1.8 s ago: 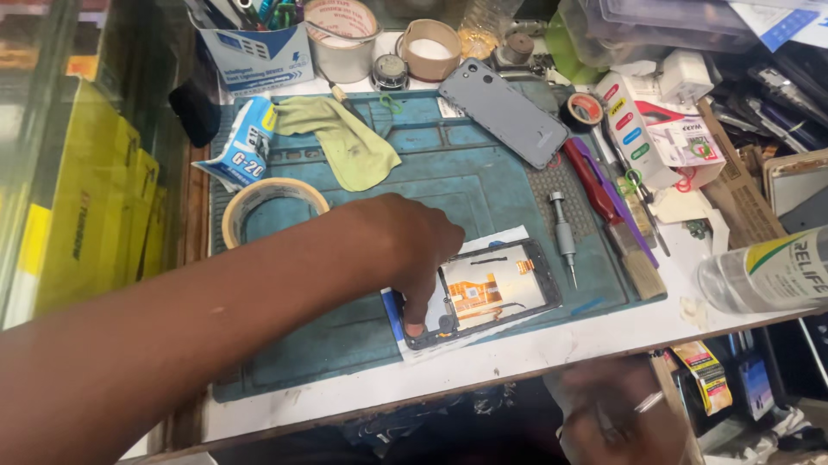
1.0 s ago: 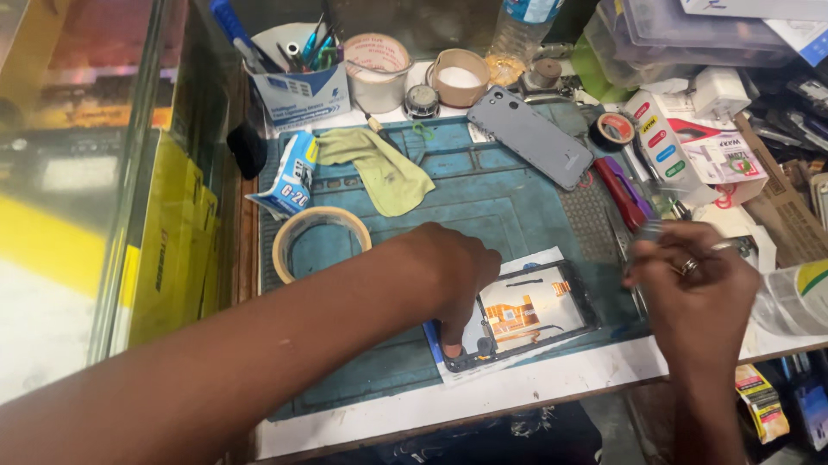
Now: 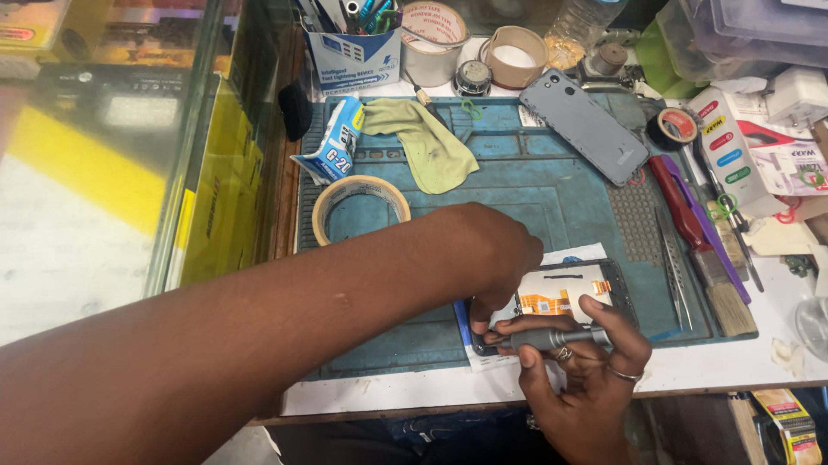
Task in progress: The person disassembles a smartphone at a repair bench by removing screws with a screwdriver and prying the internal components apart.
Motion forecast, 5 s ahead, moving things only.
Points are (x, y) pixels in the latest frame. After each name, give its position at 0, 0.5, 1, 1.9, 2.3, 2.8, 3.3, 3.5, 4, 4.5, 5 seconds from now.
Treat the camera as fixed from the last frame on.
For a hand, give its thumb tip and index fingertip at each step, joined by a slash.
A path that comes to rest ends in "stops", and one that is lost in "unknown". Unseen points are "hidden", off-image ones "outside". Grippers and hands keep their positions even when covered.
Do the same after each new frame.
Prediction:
black smartphone with cracked screen and open back: (554, 305) (550, 293) (549, 292) (547, 292) (545, 290) (548, 290) (543, 293) (542, 295) (528, 296) (536, 306) (545, 304)
gray precision screwdriver: (546, 338) (523, 335) (517, 341) (547, 330) (541, 332) (518, 349) (520, 344) (521, 344) (558, 321) (640, 275) (653, 287)
left hand: (469, 331)/(510, 271) (468, 325)/(502, 271) (473, 322)/(496, 283) (470, 304)/(496, 263) (469, 302)/(495, 262) (467, 306)/(492, 262) (466, 303)/(491, 265) (466, 302)/(485, 270) (462, 295)/(483, 258) (501, 286)/(501, 267) (515, 225)/(515, 219)
right hand: (522, 348)/(586, 301) (511, 342)/(539, 294) (554, 340)/(528, 290) (537, 336)/(568, 278) (534, 336)/(565, 277) (530, 347)/(519, 309) (523, 334)/(529, 284) (543, 330)/(526, 276) (541, 320)/(583, 257) (610, 272)/(671, 225) (615, 283)/(669, 238)

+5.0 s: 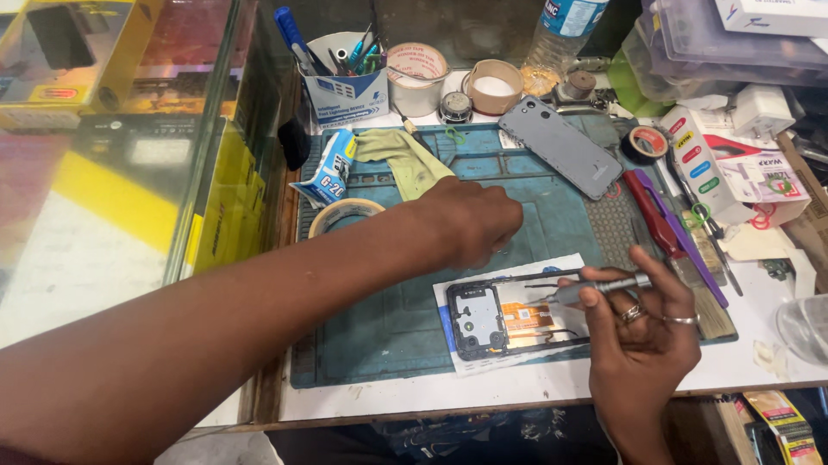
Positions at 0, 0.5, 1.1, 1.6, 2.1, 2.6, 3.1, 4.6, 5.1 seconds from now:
black smartphone with cracked screen and open back: (524, 316) (524, 316) (528, 312) (538, 298) (547, 287) (609, 254) (612, 247) (612, 170) (591, 136)
gray precision screwdriver: (589, 289) (720, 265) (641, 278) (641, 278) (641, 278) (641, 278) (641, 278) (641, 278) hidden
left hand: (499, 242)/(500, 236) (498, 249)/(505, 228) (500, 229)/(499, 218) (497, 218)/(500, 203) (527, 254)/(498, 255) (579, 274)/(570, 232) (554, 278)/(575, 235) (573, 179)/(576, 152) (561, 160)/(560, 118)
right hand: (589, 293)/(635, 249) (691, 289)/(761, 229) (544, 364)/(551, 269) (563, 329)/(560, 286) (612, 315)/(575, 250) (601, 276)/(646, 226) (670, 274)/(664, 256) (253, 351)/(257, 329) (590, 268)/(581, 247)

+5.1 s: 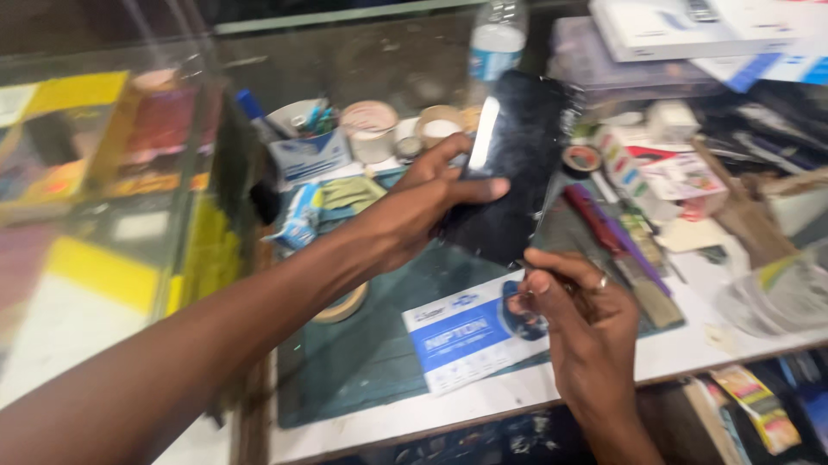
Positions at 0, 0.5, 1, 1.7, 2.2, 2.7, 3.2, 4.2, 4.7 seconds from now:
black smartphone with cracked screen and open back: (511, 168) (452, 154) (457, 161) (452, 164) (462, 172) (466, 174) (475, 193) (467, 180) (451, 186)
left hand: (492, 190)/(488, 155) (463, 140)/(470, 149) (472, 140)/(471, 167) (474, 148)/(485, 148) (480, 154)/(489, 158) (505, 154)/(494, 182) (516, 165)/(501, 199) (510, 187)/(476, 192) (497, 189)/(456, 198)
right hand: (536, 281)/(527, 264) (551, 268)/(570, 250) (535, 275)/(545, 253) (546, 252)/(555, 234) (536, 264)/(528, 249) (527, 252)/(518, 247) (516, 258)/(492, 238) (473, 257)/(469, 263) (473, 256)/(466, 263)

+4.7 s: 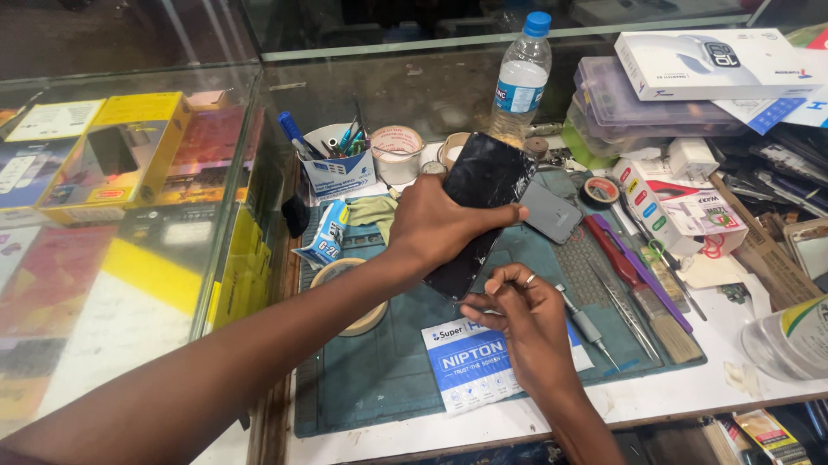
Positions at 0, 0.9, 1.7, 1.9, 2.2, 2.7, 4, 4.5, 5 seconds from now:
black smartphone with cracked screen and open back: (476, 213) (472, 208) (470, 211) (461, 205) (468, 210) (494, 214) (494, 175) (513, 158) (438, 316)
small SIM card tray: (462, 304) (496, 274) (491, 275) stops
long thin metal pry tool: (670, 269) (670, 269) (670, 269) (670, 269) (670, 269) (670, 269) (693, 270) (641, 293) (629, 370)
left hand: (521, 218)/(479, 225) (517, 222)/(470, 219) (469, 156)/(498, 213) (456, 143)/(497, 199) (476, 156)/(499, 208) (530, 178)/(500, 208) (518, 134)/(505, 163) (571, 180)/(515, 136) (457, 294)/(425, 269)
right hand: (494, 282)/(486, 288) (504, 274)/(509, 281) (588, 264)/(578, 239) (600, 274)/(601, 253) (643, 282)/(643, 273) (641, 305)/(658, 287) (691, 276)/(692, 272) (623, 318)/(600, 309) (535, 367)/(533, 361)

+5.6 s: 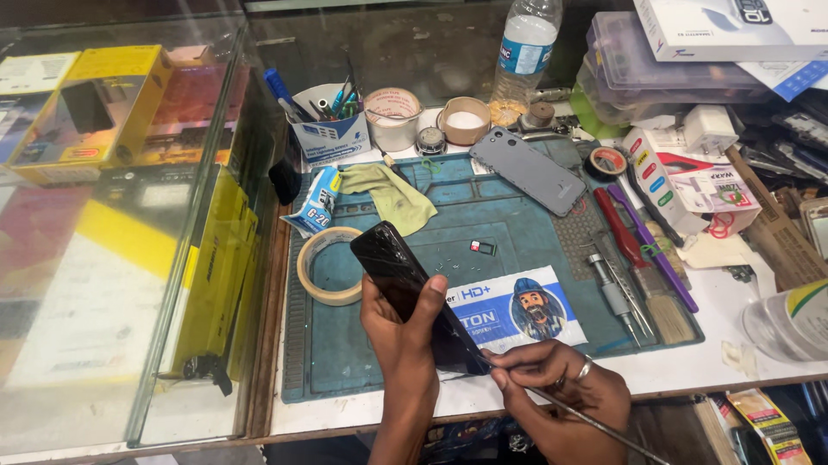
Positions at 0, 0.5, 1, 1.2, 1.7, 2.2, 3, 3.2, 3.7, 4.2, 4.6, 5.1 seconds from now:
black smartphone with cracked screen and open back: (419, 300) (412, 298) (419, 292) (416, 291) (416, 291) (418, 288) (438, 302) (445, 311) (454, 315) (455, 319) (458, 326) (468, 333)
long thin metal pry tool: (589, 421) (528, 416) (552, 406) (536, 400) (572, 382) (565, 385) (602, 394) (578, 380) (548, 386) (581, 373) (591, 380) (653, 346)
left hand: (440, 278)/(413, 259) (441, 276)/(408, 265) (449, 274)/(411, 252) (456, 280)/(411, 254) (450, 277)/(408, 258) (462, 281)/(411, 256) (487, 307)/(406, 257) (505, 319)/(440, 277) (514, 333)/(443, 292) (508, 336)/(414, 279) (511, 344)/(435, 302) (520, 366)/(446, 314)
right hand: (502, 377)/(524, 385) (483, 363)/(505, 386) (482, 340)/(502, 357) (478, 334)/(497, 347) (475, 320)/(491, 328) (476, 316)/(490, 327) (517, 331)/(540, 342) (501, 316)/(523, 325) (502, 315)/(521, 340) (522, 314)/(542, 331) (522, 326)/(547, 339) (550, 343)/(584, 342)

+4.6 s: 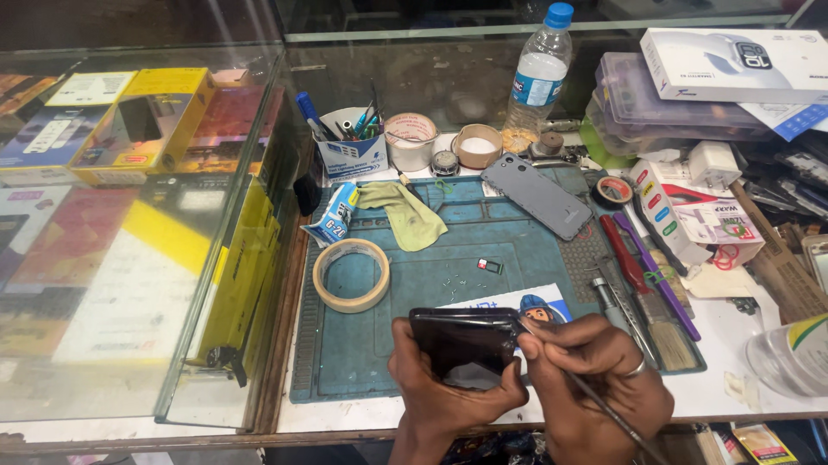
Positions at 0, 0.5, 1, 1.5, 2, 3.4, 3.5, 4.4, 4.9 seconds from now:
black smartphone with cracked screen and open back: (466, 344) (476, 350) (464, 358) (458, 352) (514, 353) (482, 347) (483, 346) (474, 296) (495, 312)
long thin metal pry tool: (593, 397) (652, 368) (638, 378) (624, 394) (631, 393) (641, 353) (640, 351) (584, 384) hidden
left hand: (518, 364)/(444, 319) (526, 386)/(455, 330) (521, 392)/(429, 307) (512, 384)/(447, 316) (547, 379)/(500, 306) (481, 377)/(502, 303) (483, 376)/(500, 305) (477, 347)/(381, 270) (482, 329)/(435, 272)
right hand: (528, 346)/(553, 360) (556, 364)/(589, 365) (538, 394)/(579, 388) (530, 390)/(567, 387) (556, 361)/(581, 363) (546, 335)/(558, 331) (547, 338)/(549, 327) (532, 342)/(559, 353) (523, 371)/(550, 378)

